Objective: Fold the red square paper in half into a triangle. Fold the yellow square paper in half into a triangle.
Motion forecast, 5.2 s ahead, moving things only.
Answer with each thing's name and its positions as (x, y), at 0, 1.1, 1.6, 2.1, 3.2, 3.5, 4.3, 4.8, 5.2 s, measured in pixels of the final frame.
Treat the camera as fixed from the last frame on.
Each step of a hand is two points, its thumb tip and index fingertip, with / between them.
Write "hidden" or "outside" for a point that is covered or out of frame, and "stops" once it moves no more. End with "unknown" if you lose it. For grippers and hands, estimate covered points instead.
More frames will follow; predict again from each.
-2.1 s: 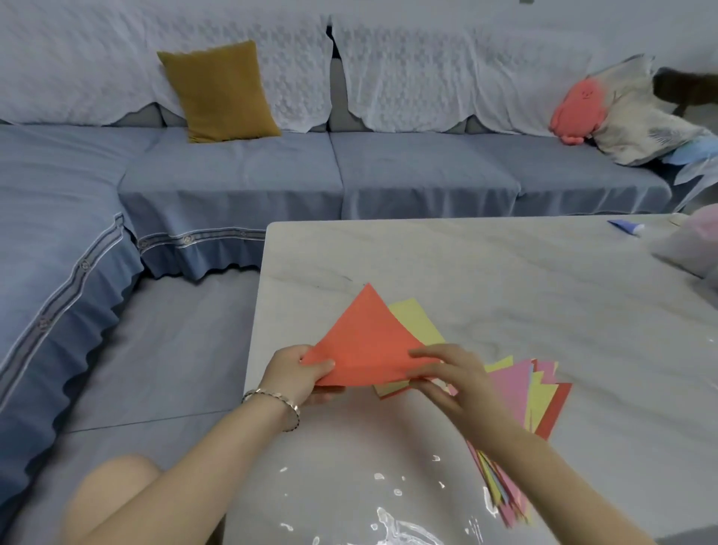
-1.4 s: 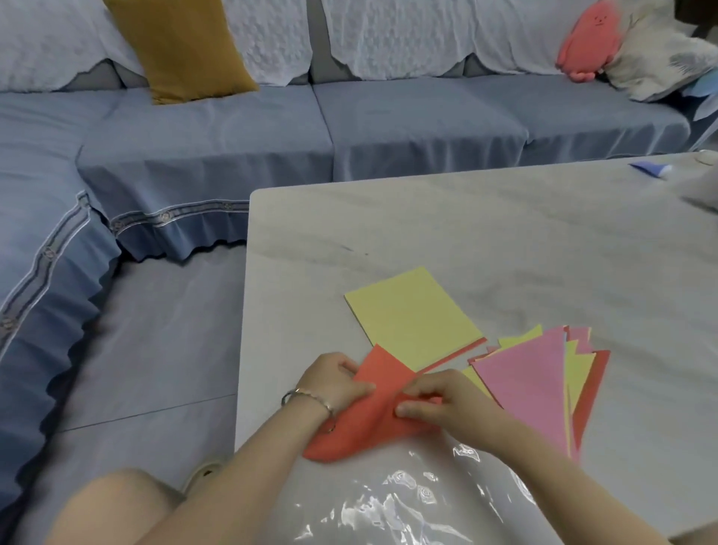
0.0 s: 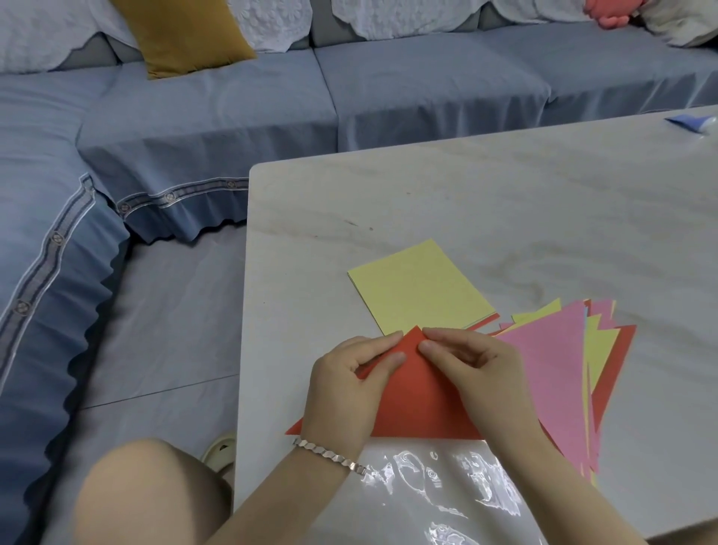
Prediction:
red square paper: (413, 396) (405, 351) (408, 361) (412, 361) (517, 332) (548, 349) (581, 363) stops
yellow square paper: (421, 292) (421, 292) (421, 292) (421, 292) (421, 292) (421, 292) (459, 284) (427, 304) (402, 358)
left hand: (405, 351)/(412, 329) (362, 350)/(367, 350) (362, 351)/(365, 351) (362, 351)/(364, 351) (401, 334)/(405, 331) (372, 309)/(356, 296) (389, 295)/(363, 285) (361, 333)/(354, 325) (354, 324)/(334, 314)
right hand: (416, 341)/(419, 331) (399, 401)/(397, 405) (423, 319)/(426, 298) (421, 356)/(430, 293) (484, 335)/(483, 314) (524, 356)/(526, 323) (405, 356)/(406, 332) (403, 392)/(399, 357) (410, 412)/(403, 415)

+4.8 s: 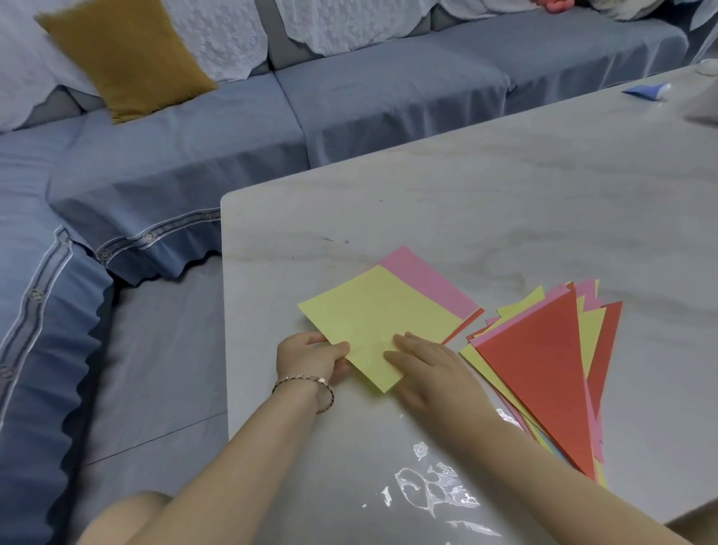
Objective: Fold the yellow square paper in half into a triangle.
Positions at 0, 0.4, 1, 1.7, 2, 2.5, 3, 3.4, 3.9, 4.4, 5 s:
yellow square paper: (378, 324) (363, 378) (381, 368) (392, 403) (393, 410) (397, 425) (388, 453) (386, 348) (385, 374) (383, 376) (387, 381)
left hand: (346, 351)/(337, 344) (337, 343)/(317, 335) (354, 340)/(363, 346) (388, 350)/(393, 328) (389, 351)/(393, 331) (385, 351)/(396, 334) (395, 374)/(402, 366) (356, 365)/(360, 370) (346, 374)/(350, 377) stops
right hand: (397, 405)/(388, 370) (404, 426)/(399, 430) (409, 337)/(409, 341) (411, 344)/(407, 330) (413, 345)/(410, 337) (414, 348)/(408, 341) (402, 370)/(390, 373) (363, 369)/(347, 348) (402, 344)/(396, 318) (393, 343)/(393, 295) (413, 462)/(411, 348)

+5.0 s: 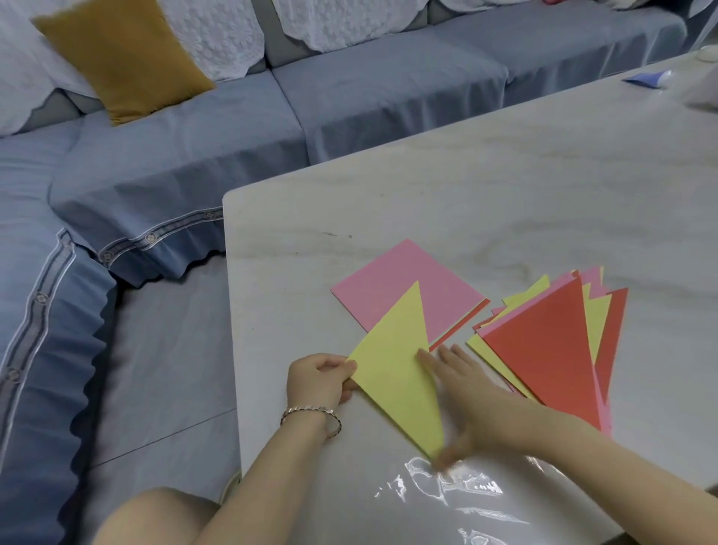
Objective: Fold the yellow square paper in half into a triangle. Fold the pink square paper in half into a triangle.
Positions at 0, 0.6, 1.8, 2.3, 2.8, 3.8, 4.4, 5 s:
yellow square paper: (399, 366) (507, 331) (519, 344) stops
pink square paper: (404, 281) (404, 281) (367, 348) (381, 351) (390, 367) (402, 379) (402, 407) (391, 370)
left hand: (355, 365)/(356, 366) (365, 322)/(351, 307) (331, 365)/(321, 354) (349, 331)/(359, 336) (378, 338)/(383, 309) (385, 337)/(394, 317) (387, 354)/(392, 323) (353, 358)/(361, 360)
right hand: (423, 451)/(418, 339) (501, 341)/(491, 303) (398, 398)/(392, 406) (404, 360)/(400, 367) (409, 336)/(406, 342) (416, 332)/(413, 322) (410, 356)/(401, 357) (407, 376)/(410, 410)

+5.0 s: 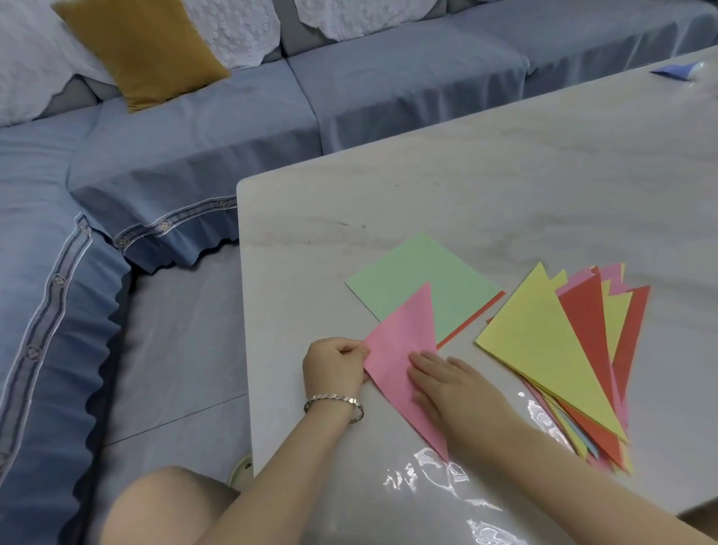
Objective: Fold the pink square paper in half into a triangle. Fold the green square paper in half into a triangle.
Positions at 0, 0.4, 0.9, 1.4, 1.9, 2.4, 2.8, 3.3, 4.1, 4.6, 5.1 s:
pink square paper: (404, 360) (408, 357) (404, 361) (409, 360) (548, 319) (563, 329) stops
green square paper: (421, 274) (421, 274) (421, 274) (421, 274) (421, 274) (433, 280) (432, 283) (387, 333) (397, 333) (414, 350) (416, 365)
left hand: (365, 347)/(373, 349) (363, 351)/(370, 351) (362, 350)/(369, 350) (362, 353)/(369, 352) (392, 316)/(385, 306) (378, 305)/(373, 303) (391, 301)/(366, 295) (345, 345)/(330, 332) (360, 327)/(369, 342) (397, 329)/(400, 303) (398, 334)/(400, 316)
right hand: (419, 366)/(421, 402) (419, 328)/(418, 299) (417, 341)/(420, 283) (432, 460)/(419, 346) (558, 321)/(541, 289) (414, 343)/(416, 331) (406, 354)/(409, 324) (414, 370)/(411, 388) (419, 323)/(419, 328) (429, 318)/(435, 311) (431, 323)/(435, 313)

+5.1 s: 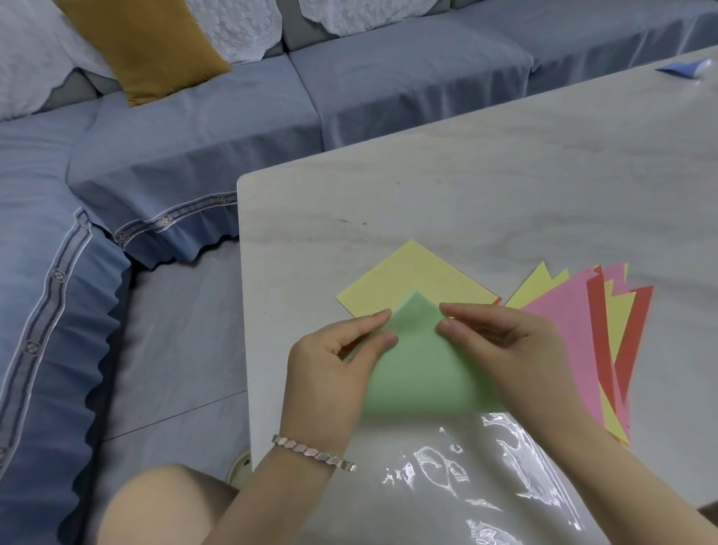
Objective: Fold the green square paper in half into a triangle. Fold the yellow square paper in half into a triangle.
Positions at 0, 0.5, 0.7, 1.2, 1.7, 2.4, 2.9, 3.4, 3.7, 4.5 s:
green square paper: (420, 367) (419, 379) (424, 378) (428, 385) (425, 383) (403, 361) (404, 367) (415, 361) (488, 337) (568, 336)
yellow square paper: (411, 274) (411, 274) (411, 274) (411, 274) (411, 274) (411, 274) (411, 274) (411, 274) (411, 274) (424, 298)
left hand: (399, 333)/(402, 314) (400, 327)/(406, 310) (399, 327)/(407, 315) (400, 337)/(406, 324) (378, 351)/(378, 351) (361, 357)/(364, 357) (360, 357)/(362, 357) (362, 356)/(364, 357) (390, 331)/(393, 332) (380, 295)/(348, 290)
right hand: (432, 322)/(437, 312) (432, 329)/(436, 320) (432, 330)/(438, 323) (432, 335)/(435, 331) (408, 336)/(396, 330) (412, 318)/(415, 301) (416, 358)/(419, 292) (425, 454)/(415, 344) (480, 329)/(469, 314) (410, 363)/(412, 337)

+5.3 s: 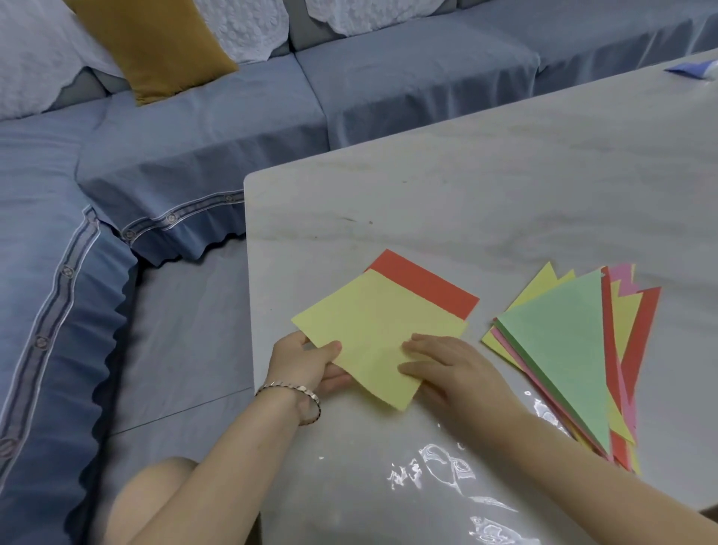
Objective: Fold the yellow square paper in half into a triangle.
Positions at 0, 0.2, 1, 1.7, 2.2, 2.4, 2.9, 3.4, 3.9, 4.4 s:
yellow square paper: (378, 333) (384, 352) (415, 352) (427, 360) (433, 368) (433, 371) (442, 410) (400, 354) stops
left hand: (338, 347)/(339, 338) (333, 337)/(319, 319) (381, 321)/(406, 314) (403, 326)/(418, 308) (406, 326)/(419, 311) (405, 326)/(420, 312) (419, 356)/(426, 342) (353, 346)/(361, 346) (350, 355)/(358, 354) (350, 355)/(358, 354)
right hand: (403, 371)/(400, 373) (428, 397)/(420, 393) (429, 331)/(427, 337) (439, 329)/(441, 309) (441, 330)/(440, 322) (440, 330)/(439, 322) (426, 358)/(416, 357) (432, 373)/(432, 393) (408, 296)/(407, 272) (413, 372)/(414, 290)

